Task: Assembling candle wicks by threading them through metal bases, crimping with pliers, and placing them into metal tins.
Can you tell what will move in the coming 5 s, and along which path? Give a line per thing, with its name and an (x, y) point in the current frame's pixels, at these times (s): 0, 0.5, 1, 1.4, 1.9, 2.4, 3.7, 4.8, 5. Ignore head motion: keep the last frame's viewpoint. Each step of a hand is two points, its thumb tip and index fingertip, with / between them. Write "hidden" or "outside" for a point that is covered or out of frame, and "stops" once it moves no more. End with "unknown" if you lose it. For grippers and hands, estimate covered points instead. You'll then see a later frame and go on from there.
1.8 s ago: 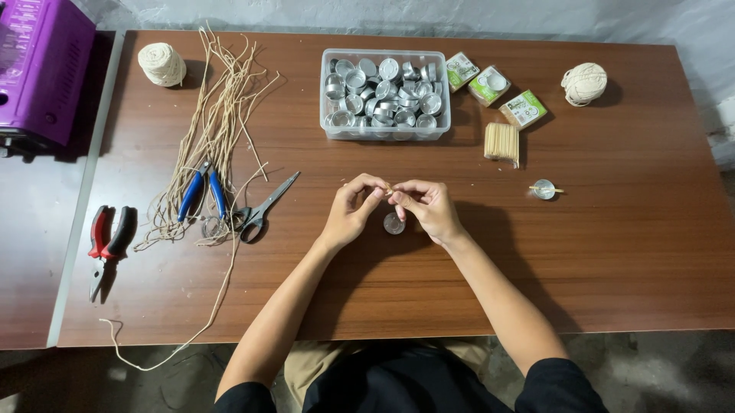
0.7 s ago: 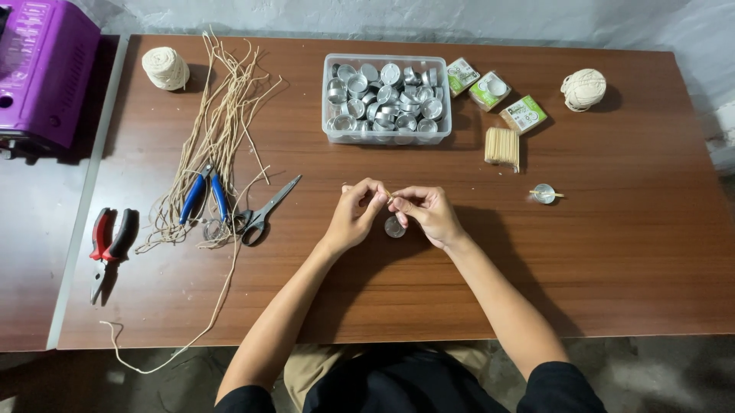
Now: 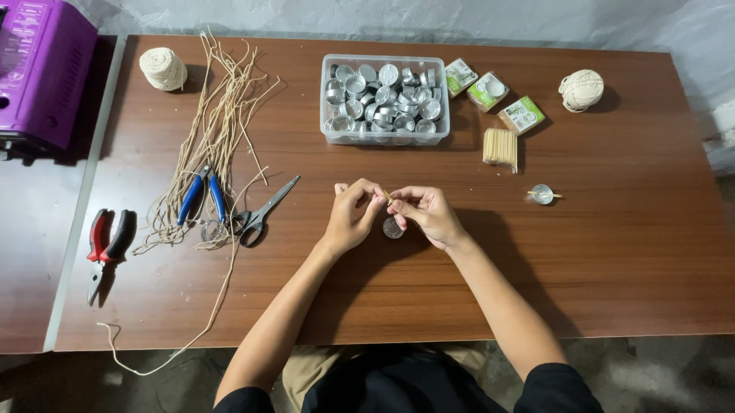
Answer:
thin wooden stick with wick: (388, 200) (389, 199) (387, 207) (379, 214) (379, 205) (388, 192) (384, 217) (379, 216) (381, 208)
left hand: (385, 198)/(384, 197) (386, 199)/(384, 197) (384, 202)/(379, 200) (374, 206)/(368, 204) (374, 206)/(363, 203) (380, 208)/(373, 201) (379, 211)/(374, 212) (370, 214)/(363, 209) (373, 213)/(366, 202)
right hand: (392, 201)/(387, 197) (392, 201)/(386, 194) (388, 209)/(383, 204) (384, 215)/(378, 213) (391, 212)/(379, 206) (395, 197)/(389, 192) (384, 216)/(379, 212) stops

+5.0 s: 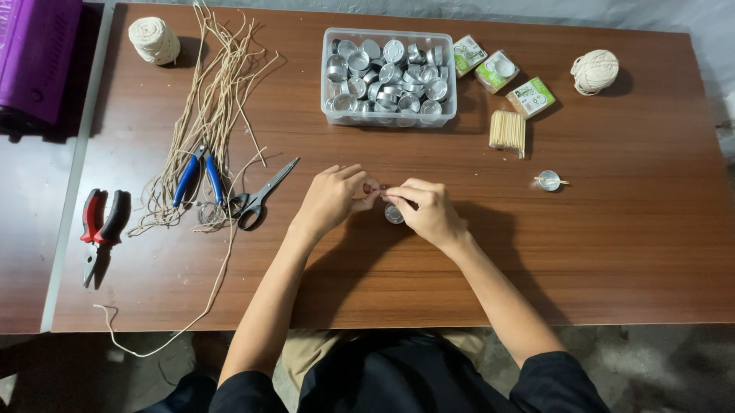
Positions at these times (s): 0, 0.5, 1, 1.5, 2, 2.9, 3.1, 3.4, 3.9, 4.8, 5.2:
thin wooden stick with wick: (384, 192) (390, 186) (391, 181) (391, 174) (390, 177) (394, 194) (395, 198) (394, 202) (399, 208) (397, 193) (397, 191)
left hand: (375, 197)/(369, 185) (379, 200)/(364, 194) (377, 184)/(375, 186) (386, 182)/(383, 177) (383, 178)/(386, 180) (389, 190)/(387, 188) (391, 195)/(387, 192) (392, 196)/(386, 195) (398, 205)/(392, 204) (393, 196)/(391, 196) (390, 193)/(389, 189)
right hand: (388, 197)/(382, 195) (395, 188)/(388, 185) (397, 181)/(392, 179) (401, 176)/(397, 175) (398, 177)/(392, 179) (400, 191)/(391, 187) (399, 194)/(392, 194) (399, 197)/(393, 200) (402, 209)/(400, 215) (403, 193)/(397, 189) (402, 191)/(398, 187)

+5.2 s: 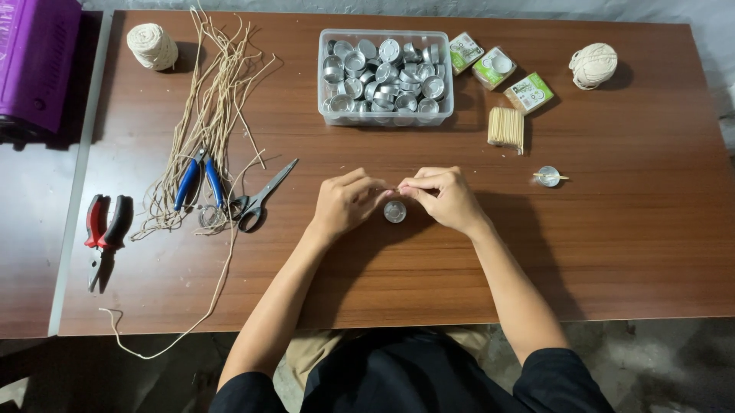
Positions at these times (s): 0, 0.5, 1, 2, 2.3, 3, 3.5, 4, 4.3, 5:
thin wooden stick with wick: (395, 189) (392, 189) (390, 190) (402, 192) (402, 193) (401, 192) (400, 194) (401, 198) (399, 207) (398, 208)
left hand: (388, 192)/(387, 188) (373, 190)/(367, 198) (383, 195)/(378, 191) (392, 190)/(388, 189) (390, 195)/(386, 191) (394, 195)/(386, 194) (387, 194)/(376, 196) (393, 201)/(389, 201) (387, 209)/(384, 208) (381, 211)/(376, 210)
right hand: (400, 190)/(396, 185) (396, 191)/(390, 187) (396, 190)/(393, 188) (408, 191)/(406, 190) (409, 193)/(408, 191) (408, 192)/(405, 193) (409, 195)/(406, 194) (408, 196)/(405, 195) (406, 209)/(404, 204) (410, 211)/(407, 207)

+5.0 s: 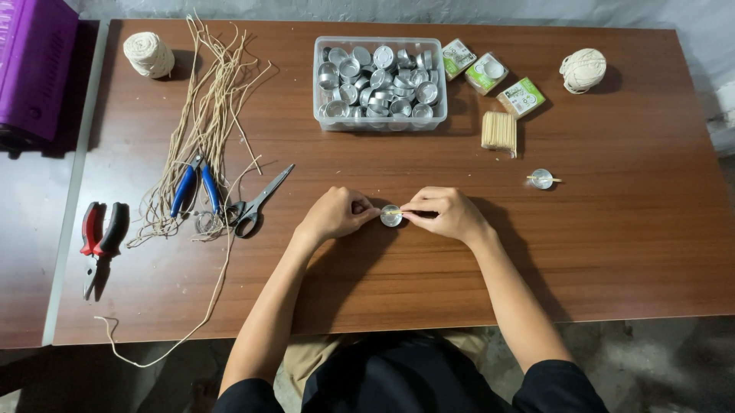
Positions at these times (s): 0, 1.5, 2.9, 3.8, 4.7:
right hand: (405, 214)/(402, 211) (402, 218)/(404, 214) (390, 230)/(390, 204) (391, 221)/(394, 212) (394, 216)/(398, 215)

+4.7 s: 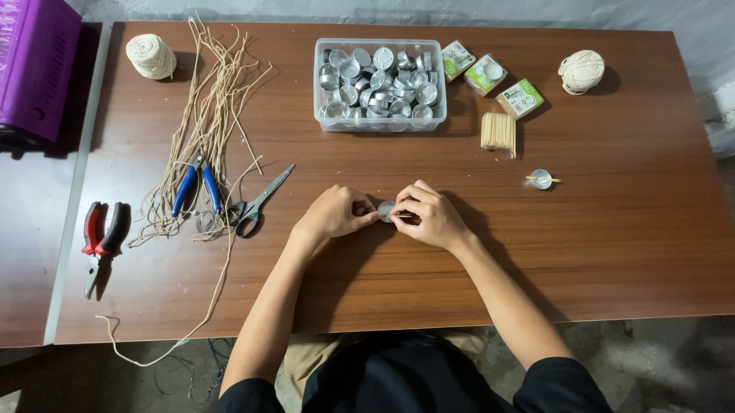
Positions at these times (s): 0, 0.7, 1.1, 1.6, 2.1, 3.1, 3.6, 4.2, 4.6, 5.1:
thin wooden stick with wick: (396, 215) (393, 202) (395, 198) (397, 202) (396, 203) (394, 203) (395, 201) stops
left hand: (379, 218)/(374, 214) (381, 205)/(379, 205) (384, 205)/(383, 201) (387, 206)/(385, 205) (390, 203)/(384, 208) (389, 201)/(383, 210) (388, 200)/(383, 207) stops
right hand: (394, 216)/(398, 215) (399, 202)/(398, 201) (403, 197)/(401, 197) (402, 202)/(400, 203) stops

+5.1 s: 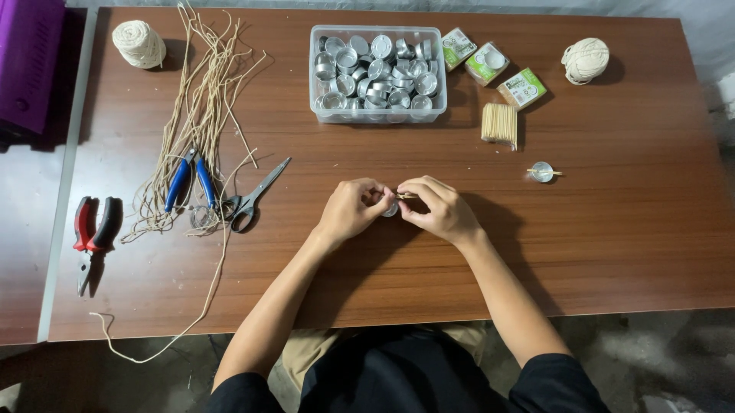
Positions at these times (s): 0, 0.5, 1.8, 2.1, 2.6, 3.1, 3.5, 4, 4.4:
left hand: (390, 197)/(385, 200) (384, 196)/(380, 199) (372, 208)/(368, 204) (373, 207)/(369, 204) (376, 218)/(372, 203) stops
right hand: (400, 198)/(400, 193) (402, 198)/(400, 196) (402, 211)/(398, 202) (395, 219)/(394, 197) (402, 211)/(399, 200) stops

